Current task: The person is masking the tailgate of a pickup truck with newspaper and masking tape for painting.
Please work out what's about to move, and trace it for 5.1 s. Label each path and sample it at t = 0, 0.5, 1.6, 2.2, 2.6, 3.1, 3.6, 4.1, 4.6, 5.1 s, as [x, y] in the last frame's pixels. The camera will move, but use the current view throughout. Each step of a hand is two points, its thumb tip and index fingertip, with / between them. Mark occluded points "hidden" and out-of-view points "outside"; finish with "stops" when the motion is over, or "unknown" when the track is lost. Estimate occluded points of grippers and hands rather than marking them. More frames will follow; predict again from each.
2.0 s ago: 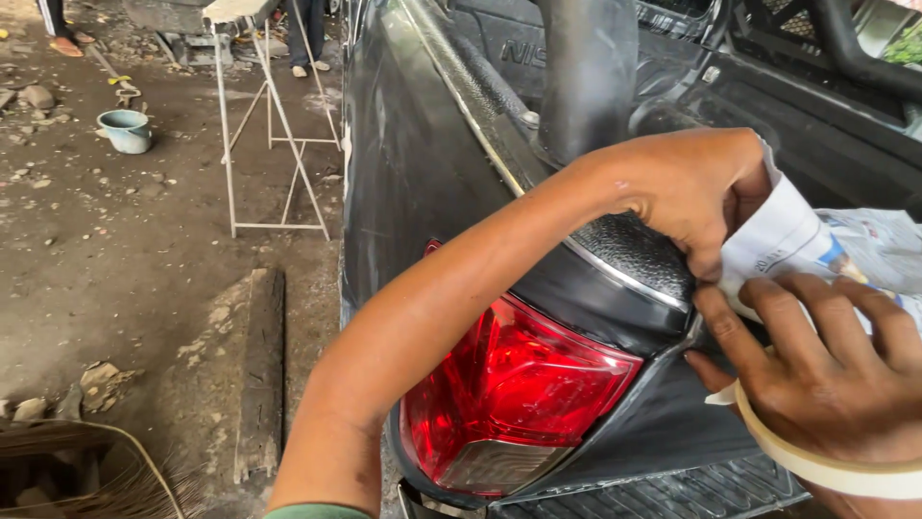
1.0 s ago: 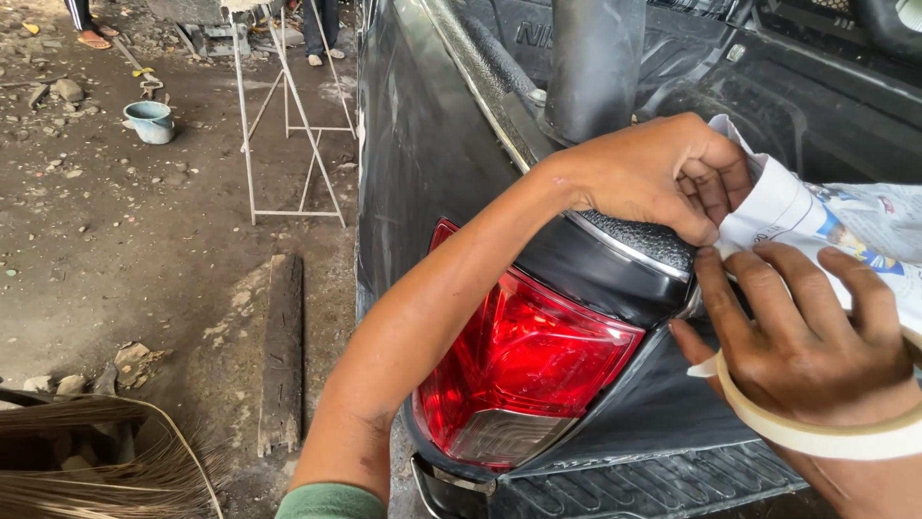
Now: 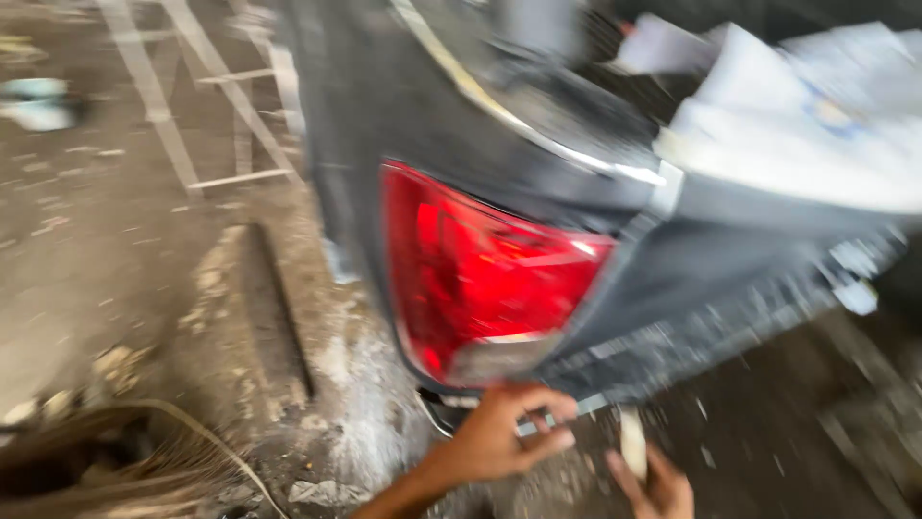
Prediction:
masking tape roll: [632, 443] [677, 416] [910, 254] [809, 161] [747, 171] [727, 210] [715, 231] [734, 219] [731, 239] [751, 228]
newspaper sheet with blue crest: [800, 115] [800, 115] [800, 115] [794, 12] [814, 28] [846, 18] [832, 21] [820, 24] [806, 22] [806, 9]
small piece of masking tape: hidden hidden hidden [592, 19] [567, 69] [625, 54] [624, 67] [614, 73] [607, 73] [580, 93]
left hand: [567, 441]/[569, 410] [663, 450]/[674, 421] [564, 60]/[530, 7] [533, 63]/[594, 12] [512, 105]/[575, 71] [554, 137]/[624, 82] [556, 149]/[635, 93] [562, 153]/[626, 97] [557, 154]/[621, 94] [544, 144]/[586, 105]
right hand: [612, 459]/[624, 430] [645, 458]/[643, 432] [778, 185]/[875, 96] [651, 141]/[611, 115] [575, 173]/[590, 160] [598, 172]/[611, 165] [607, 160]/[599, 138] [597, 171]/[600, 152] [597, 193]/[590, 162] [592, 199]/[588, 170]

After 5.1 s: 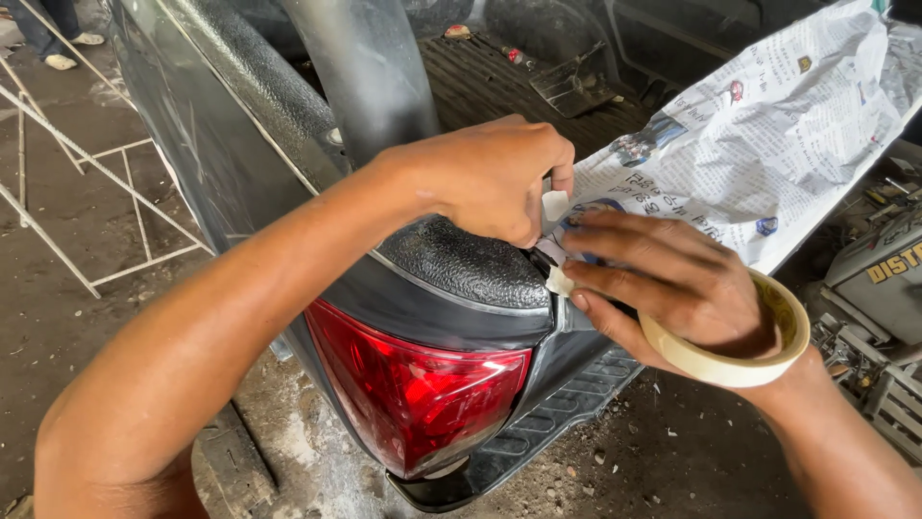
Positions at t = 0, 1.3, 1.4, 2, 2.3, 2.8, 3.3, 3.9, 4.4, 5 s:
masking tape roll: [726, 329] [704, 333] [701, 334] [701, 340] [700, 343] [699, 336] outside [684, 465] [683, 488] [664, 488]
newspaper sheet with blue crest: [749, 151] [737, 159] [737, 157] [739, 156] [735, 158] [737, 156] [699, 150] stops
small piece of masking tape: [555, 205] [546, 262] [547, 261] [538, 257] [530, 266] [531, 271] [553, 260] stops
left hand: [521, 233]/[554, 191] [537, 251]/[542, 243] [539, 253]/[543, 242] [525, 255]/[530, 237] [536, 260]/[530, 233] [529, 220]/[523, 212] [483, 385]/[492, 355] [629, 238]/[607, 232] [624, 244]/[615, 224] [628, 246]/[615, 238]
right hand: [578, 298]/[572, 274] [575, 290]/[551, 263] [575, 289]/[550, 267] [577, 293]/[549, 274] [580, 293]/[548, 272] [580, 298]/[541, 279] [778, 401]/[852, 424] [652, 470]/[659, 455] [656, 488]/[659, 478] [636, 486]/[640, 480]

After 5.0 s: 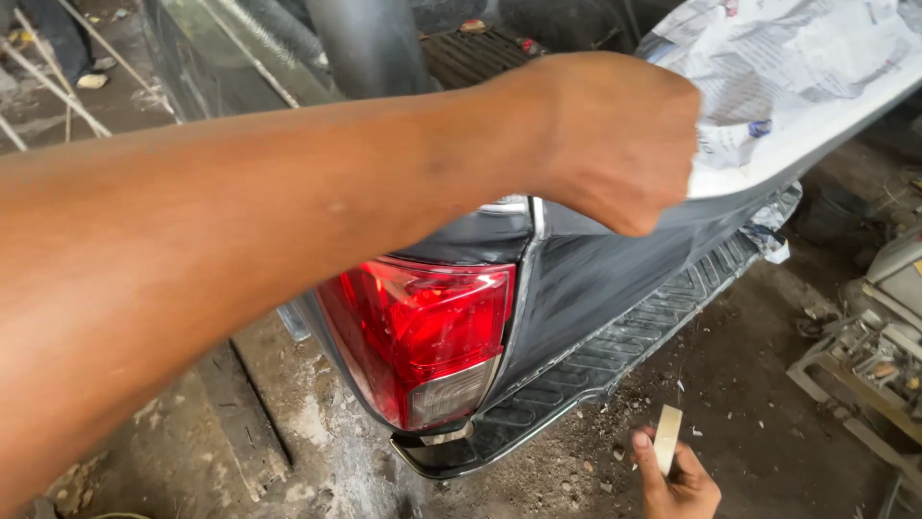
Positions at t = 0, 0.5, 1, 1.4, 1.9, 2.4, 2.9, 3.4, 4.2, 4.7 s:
masking tape roll: [666, 440] [627, 394] [576, 329] [577, 328] [563, 321] [584, 321] [588, 329] [599, 339] [703, 318] [752, 300]
small piece of masking tape: hidden hidden hidden hidden hidden hidden hidden hidden [584, 333] [683, 303]
left hand: [606, 161]/[595, 155] [612, 151]/[595, 151] [557, 356]/[555, 335] [557, 357]/[557, 344] [551, 358]/[547, 312] [570, 361]/[572, 349] [561, 363]/[565, 342] [583, 368]/[583, 355] [570, 336]/[575, 328] [680, 308]/[681, 297]
right hand: [638, 438]/[643, 434] [641, 403]/[620, 389] [572, 356]/[567, 344] [574, 363]/[568, 338] [563, 362]/[550, 339] [568, 368]/[558, 344] [562, 376]/[554, 347] [586, 368]/[587, 373] [749, 338]/[718, 355] [689, 306]/[698, 274]

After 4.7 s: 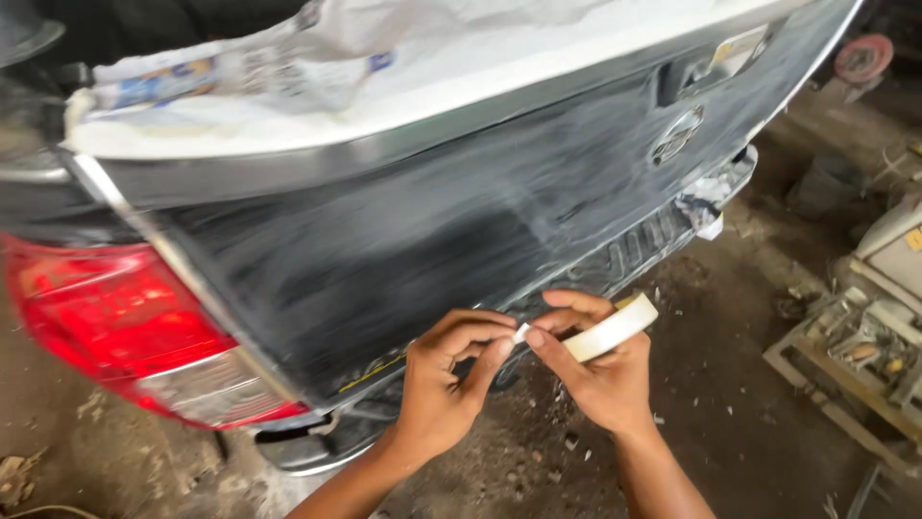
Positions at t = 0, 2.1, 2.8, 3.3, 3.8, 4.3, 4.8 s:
masking tape roll: [609, 329] outside outside outside outside outside outside
newspaper sheet with blue crest: [375, 58] [467, 34] [430, 31] [405, 67] [393, 71] [515, 115] [508, 149]
small piece of masking tape: [521, 333] outside outside [565, 12] hidden hidden hidden
left hand: [507, 342]/[510, 327] [659, 6]/outside [658, 33]/outside [656, 45]/[604, 18] [651, 51]/[602, 21] [572, 76]/[560, 46] [506, 116]/[497, 103]
right hand: [537, 334]/[552, 295] outside outside [580, 17]/outside [580, 27]/[532, 23] [563, 41]/outside outside

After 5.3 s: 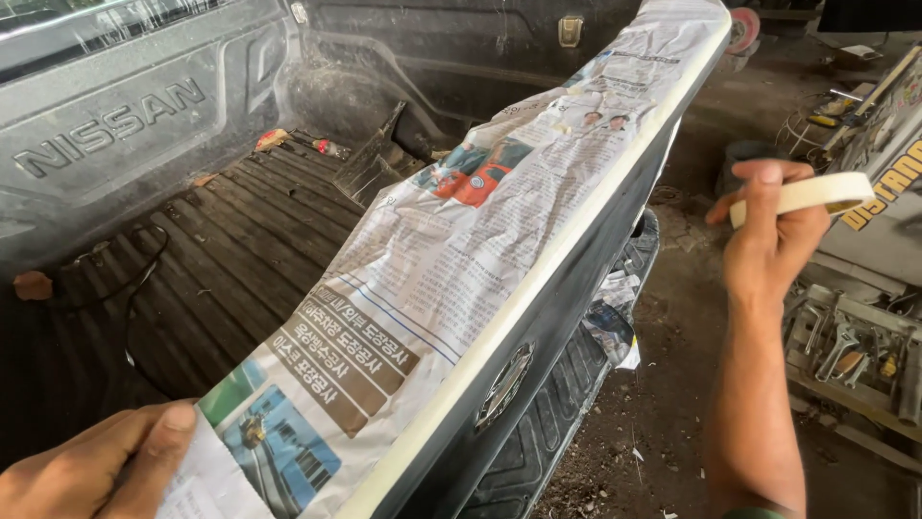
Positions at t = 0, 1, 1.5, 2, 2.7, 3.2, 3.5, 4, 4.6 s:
masking tape roll: [801, 199] [684, 358] [636, 454] [651, 473] [635, 481] [628, 447] [649, 435] [696, 424] [706, 394]
newspaper sheet with blue crest: [202, 483] outside stops
small piece of masking tape: hidden hidden hidden hidden hidden hidden hidden [618, 455] [614, 379]
left hand: [187, 421]/[183, 411] outside [631, 514]/[624, 485] outside/[629, 507] [608, 503]/[595, 480] [612, 493]/[615, 487] [618, 474]/[617, 467] [602, 464]/[602, 449] outside
right hand: [766, 175]/[739, 184] [669, 386]/[666, 359] [626, 507]/[609, 468] outside/[612, 493] outside/[599, 492] [635, 493]/[618, 474] [633, 458]/[651, 469] [683, 456]/[677, 397] [641, 398]/[656, 368]

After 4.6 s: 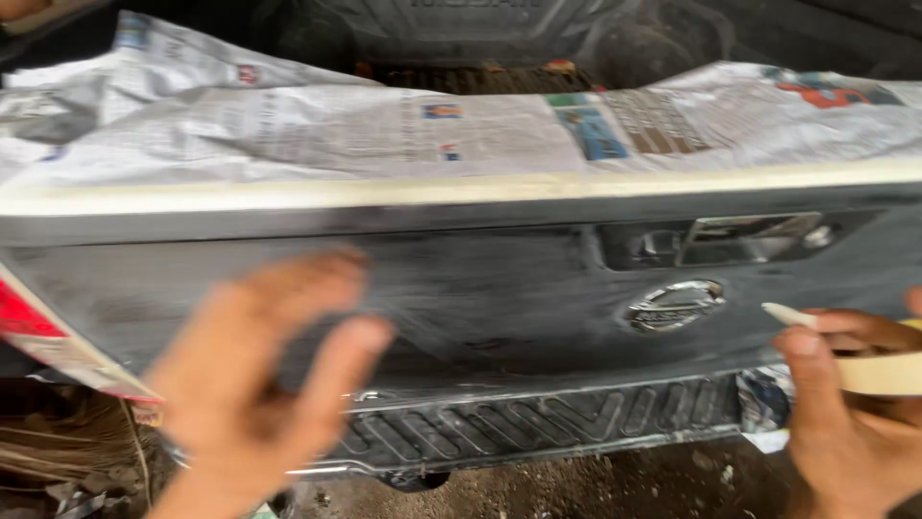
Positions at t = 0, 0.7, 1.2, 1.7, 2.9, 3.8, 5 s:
masking tape roll: [879, 368] hidden hidden [240, 9] [455, 58] [430, 82] [591, 50]
newspaper sheet with blue crest: [259, 123] [316, 127] [321, 159] [319, 152] [354, 190] [334, 208] [347, 128]
small piece of masking tape: [787, 314] hidden hidden [239, 51] hidden hidden hidden
left hand: [371, 309]/[345, 274] [218, 28]/[223, 39] [224, 51]/[239, 45] [219, 43]/[238, 39] [251, 143]/[293, 139] [260, 125]/[271, 142] [125, 91]/[154, 129]

